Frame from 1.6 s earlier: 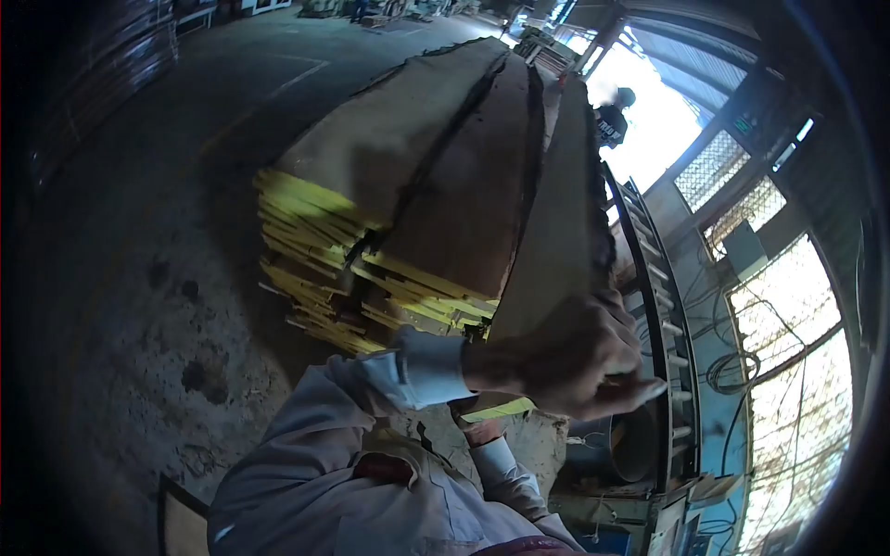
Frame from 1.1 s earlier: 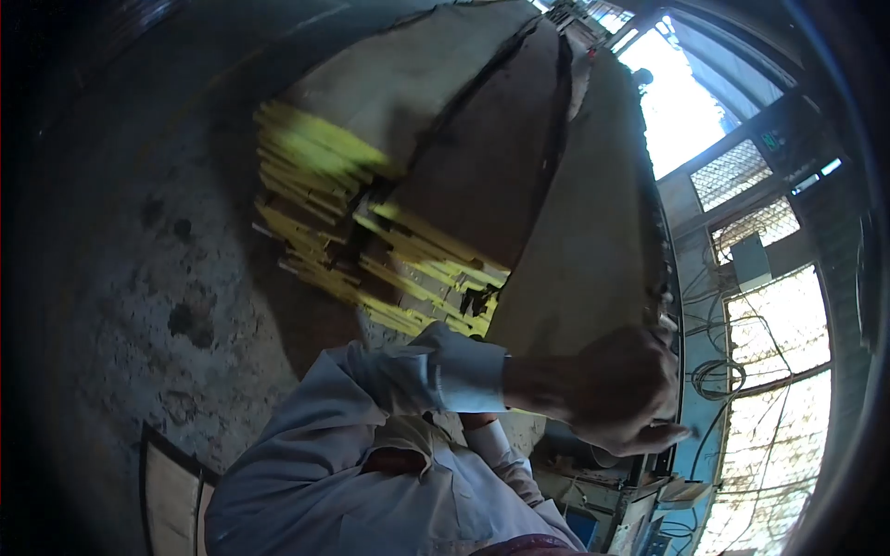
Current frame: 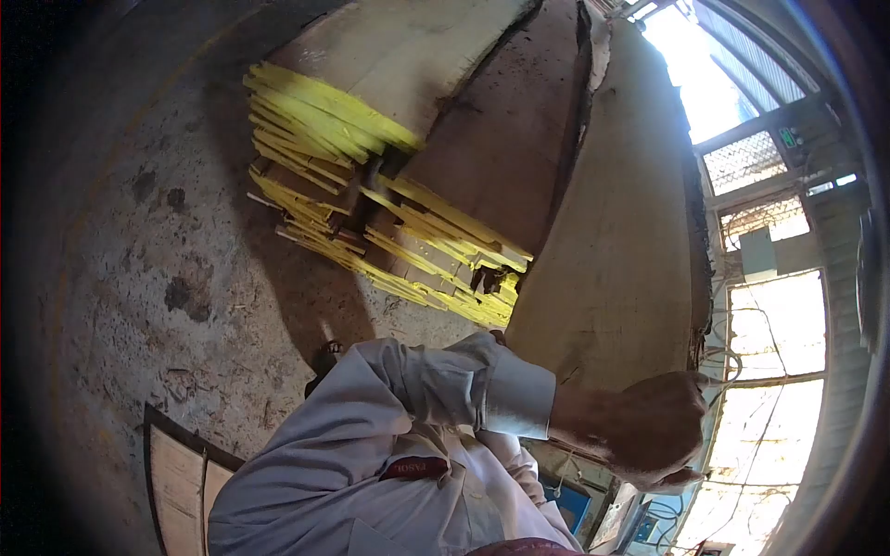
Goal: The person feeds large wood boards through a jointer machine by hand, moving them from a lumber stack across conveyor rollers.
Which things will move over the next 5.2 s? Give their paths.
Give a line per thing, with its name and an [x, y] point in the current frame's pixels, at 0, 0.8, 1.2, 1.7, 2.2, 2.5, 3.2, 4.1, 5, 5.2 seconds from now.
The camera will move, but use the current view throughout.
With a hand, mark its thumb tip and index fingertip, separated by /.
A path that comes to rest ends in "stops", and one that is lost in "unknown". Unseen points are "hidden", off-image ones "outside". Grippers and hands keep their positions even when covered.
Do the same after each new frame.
long pale live-edge wood board: [626, 208] [632, 238] [631, 229] [636, 226] [642, 211] [633, 205] [624, 202] stops
left hand: [685, 472]/[656, 452] [597, 462]/[585, 444] [577, 464]/[565, 441] [576, 460]/[576, 443] [612, 434]/[609, 424] [611, 429]/[610, 416] [616, 425]/[615, 415] stops
right hand: [564, 419]/[543, 404] [545, 415]/[542, 393] [538, 432]/[529, 414] [577, 409]/[568, 399] [588, 399]/[583, 386] [580, 402]/[574, 393] [566, 382]/[569, 380] [571, 392]/[578, 396] [559, 396]/[563, 392] [560, 396]/[561, 391]

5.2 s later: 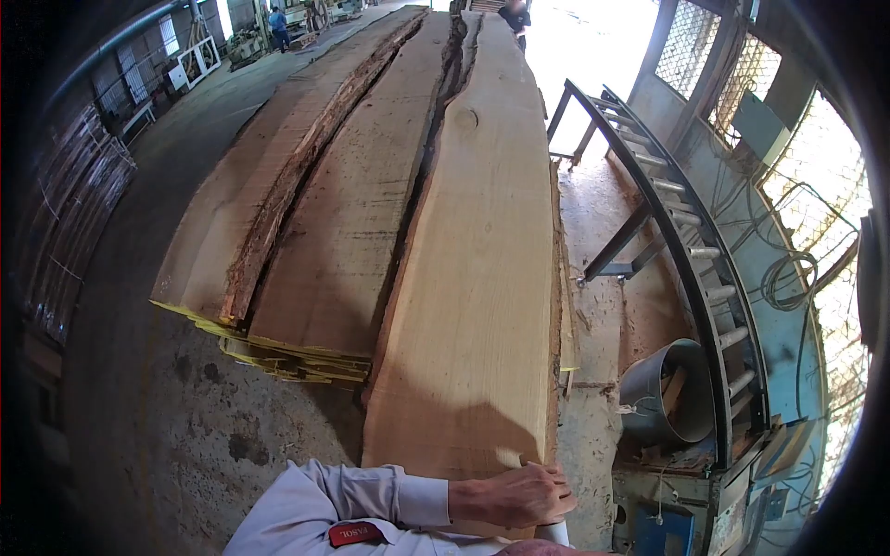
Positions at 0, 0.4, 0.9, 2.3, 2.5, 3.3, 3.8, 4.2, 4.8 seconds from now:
long pale live-edge wood board: [483, 220] [492, 237] [490, 244] [477, 305] [473, 337] [462, 321] [490, 305] [513, 327] [671, 365]
left hand: [562, 517]/[550, 507] [560, 496]/[563, 473] [488, 157]/[470, 128] [450, 345]/[453, 315] [449, 337]/[453, 312] [449, 344]/[449, 313] [332, 421]/[334, 411] [372, 470]/[387, 458] [550, 507]/[555, 495]
right hand: [516, 476]/[524, 467] [535, 464]/[530, 452] [530, 464]/[524, 452] [561, 484]/[549, 458] [533, 537]/[511, 499] [453, 520]/[458, 501] [523, 530]/[508, 501] [517, 531]/[517, 500] [674, 502]/[674, 478]

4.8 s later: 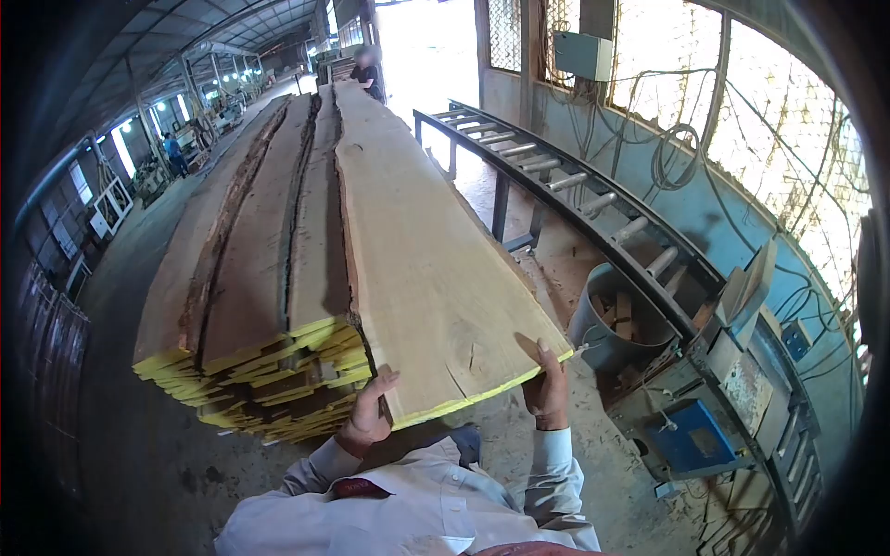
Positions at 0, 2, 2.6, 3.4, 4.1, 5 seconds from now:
long pale live-edge wood board: [403, 222] [645, 262] [695, 307] [674, 246] [628, 239] [702, 287]
left hand: [391, 375]/[398, 369] [683, 376]/[681, 377] [675, 375]/[673, 375] [693, 377]/[687, 381] [674, 358]/[659, 371] [685, 337]/[678, 337]
right hand: [542, 345]/[534, 328] [725, 356]/[714, 349] [706, 392]/[695, 386] [714, 380]/[709, 382] [708, 374]/[698, 378] [741, 405]/[734, 406]

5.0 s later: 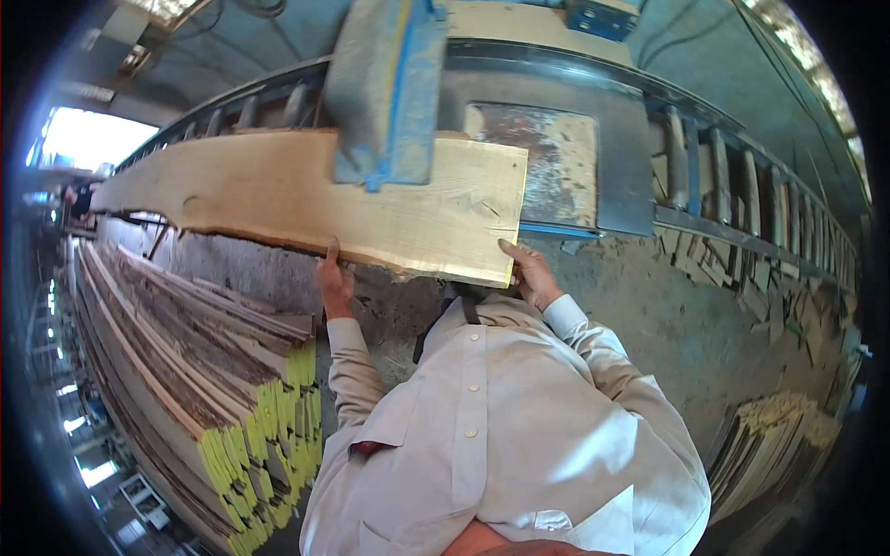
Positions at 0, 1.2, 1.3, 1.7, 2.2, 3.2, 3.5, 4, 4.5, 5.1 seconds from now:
long pale live-edge wood board: [278, 188] [309, 130] [310, 134] [302, 139] [462, 117] [308, 132] [300, 132] [295, 129] [286, 121] [286, 121]
left hand: [332, 241]/[335, 236] [604, 205]/[605, 207] [605, 206]/[606, 215] [587, 217]/[589, 230] [518, 191]/[526, 201] [513, 188]/[516, 197] [514, 192]/[518, 201] [516, 204]/[519, 213] [415, 365]/[414, 369] [363, 342]/[369, 348]
right hand: [503, 242]/[495, 246] [716, 201]/[706, 203] [711, 203]/[703, 210] [697, 204]/[705, 215] [710, 204]/[714, 211] [702, 198]/[706, 208] [701, 197]/[705, 208] [703, 200]/[706, 210] [584, 173]/[592, 172] [433, 250]/[443, 253]

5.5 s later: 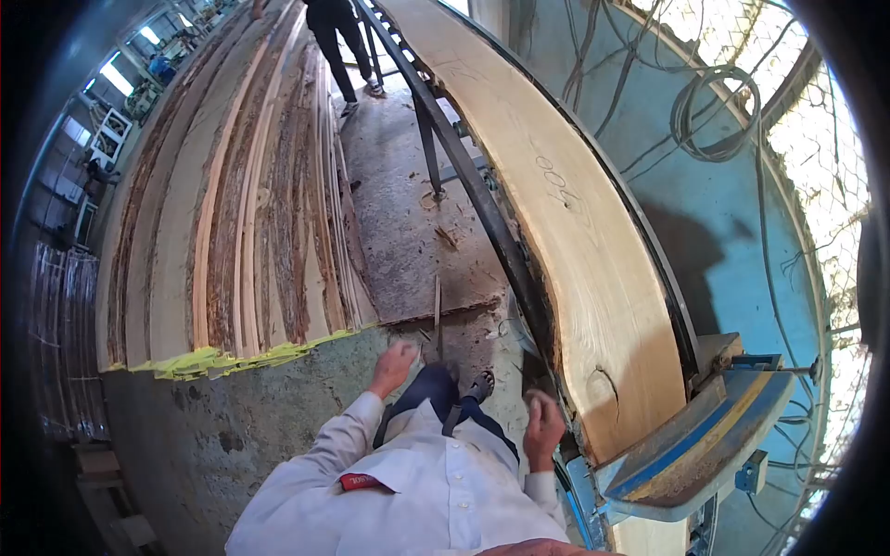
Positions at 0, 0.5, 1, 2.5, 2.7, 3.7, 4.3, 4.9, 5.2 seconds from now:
long pale live-edge wood board: [584, 243] [557, 189] [538, 160] [529, 159] [536, 170] [538, 167] [558, 176] [599, 290] [627, 330]
left hand: [415, 352]/[410, 345] [553, 231]/[554, 200] [559, 230]/[564, 204] [549, 204]/[553, 197] [520, 156]/[524, 153] [559, 211]/[561, 198] [551, 205]/[548, 203] [558, 227]/[552, 219] [551, 408]/[550, 401]
right hand: [533, 402]/[535, 394] [565, 288]/[581, 279] [567, 284]/[584, 280] [568, 278]/[586, 273] [568, 283]/[587, 274] [570, 284]/[587, 278] [572, 288]/[590, 275] [543, 417]/[553, 414] [512, 528]/[514, 525]

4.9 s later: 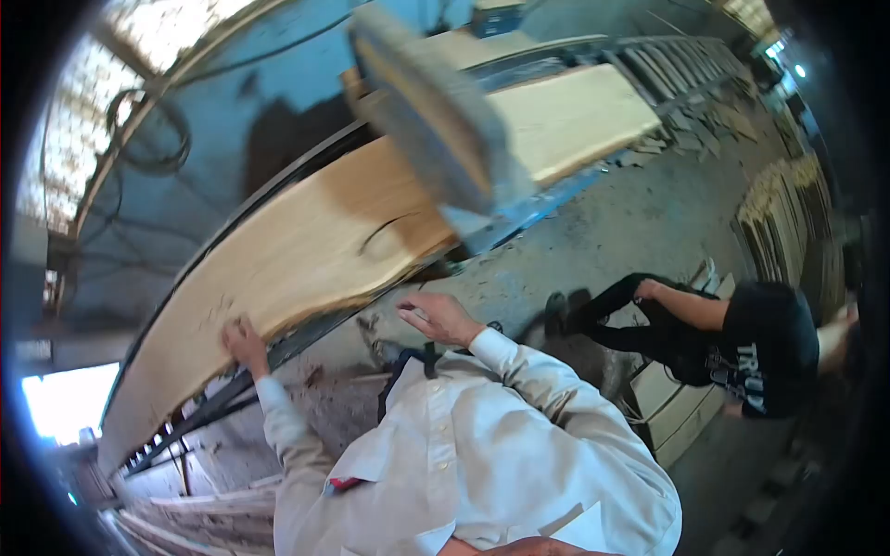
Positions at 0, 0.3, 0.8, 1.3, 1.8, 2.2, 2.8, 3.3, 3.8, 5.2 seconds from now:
long pale live-edge wood board: [299, 257] [316, 234] [316, 234] [316, 234] [497, 131] [412, 169] [552, 107] [509, 139] [502, 146] [609, 86]
left hand: [245, 317]/[242, 321] [405, 302]/[399, 302] [566, 229]/[563, 233] [547, 174]/[559, 189] [549, 173]/[554, 184] [552, 169]/[549, 181] [536, 175]/[532, 193] [603, 128]/[594, 127] [626, 120]/[617, 115] [615, 105]/[607, 96]
right hand: [406, 318]/[403, 305] [564, 292]/[563, 288] [634, 231]/[630, 231] [670, 172]/[666, 174] [654, 112]/[654, 118] [650, 107]/[651, 119] [651, 109]/[653, 121] [648, 98]/[644, 97] [644, 102]/[636, 103] [635, 89]/[630, 81]

